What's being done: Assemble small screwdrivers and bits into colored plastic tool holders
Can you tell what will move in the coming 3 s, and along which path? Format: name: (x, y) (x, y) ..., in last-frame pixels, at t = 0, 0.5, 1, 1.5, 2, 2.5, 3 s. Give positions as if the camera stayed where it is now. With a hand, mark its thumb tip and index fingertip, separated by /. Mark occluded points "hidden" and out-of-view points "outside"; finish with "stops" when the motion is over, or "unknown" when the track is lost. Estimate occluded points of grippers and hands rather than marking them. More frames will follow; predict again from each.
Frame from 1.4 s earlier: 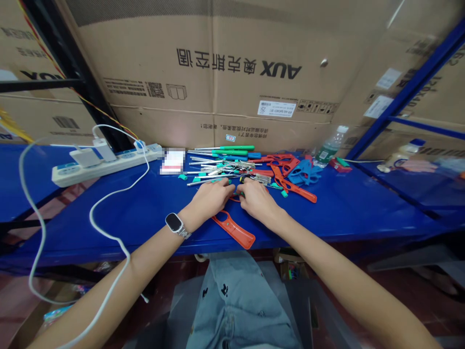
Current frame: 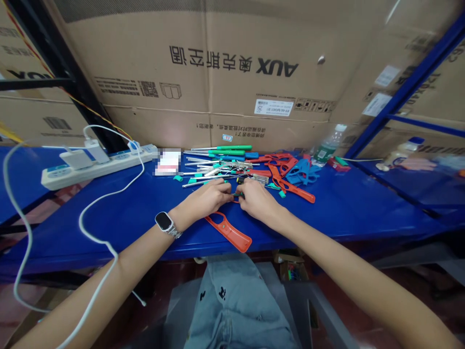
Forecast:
thin metal screwdriver: hidden (234, 194) (217, 195) (214, 196) (212, 195) (210, 194) (208, 194)
left hand: (232, 198)/(234, 204) (228, 200)/(233, 201) (220, 196)/(225, 196) (215, 197)/(221, 198) (217, 195)/(222, 197) (223, 195)/(222, 195) (218, 194)/(222, 197)
right hand: (241, 196)/(237, 198) (242, 199)/(234, 191) (231, 196)/(229, 192) (227, 196)/(226, 199) stops

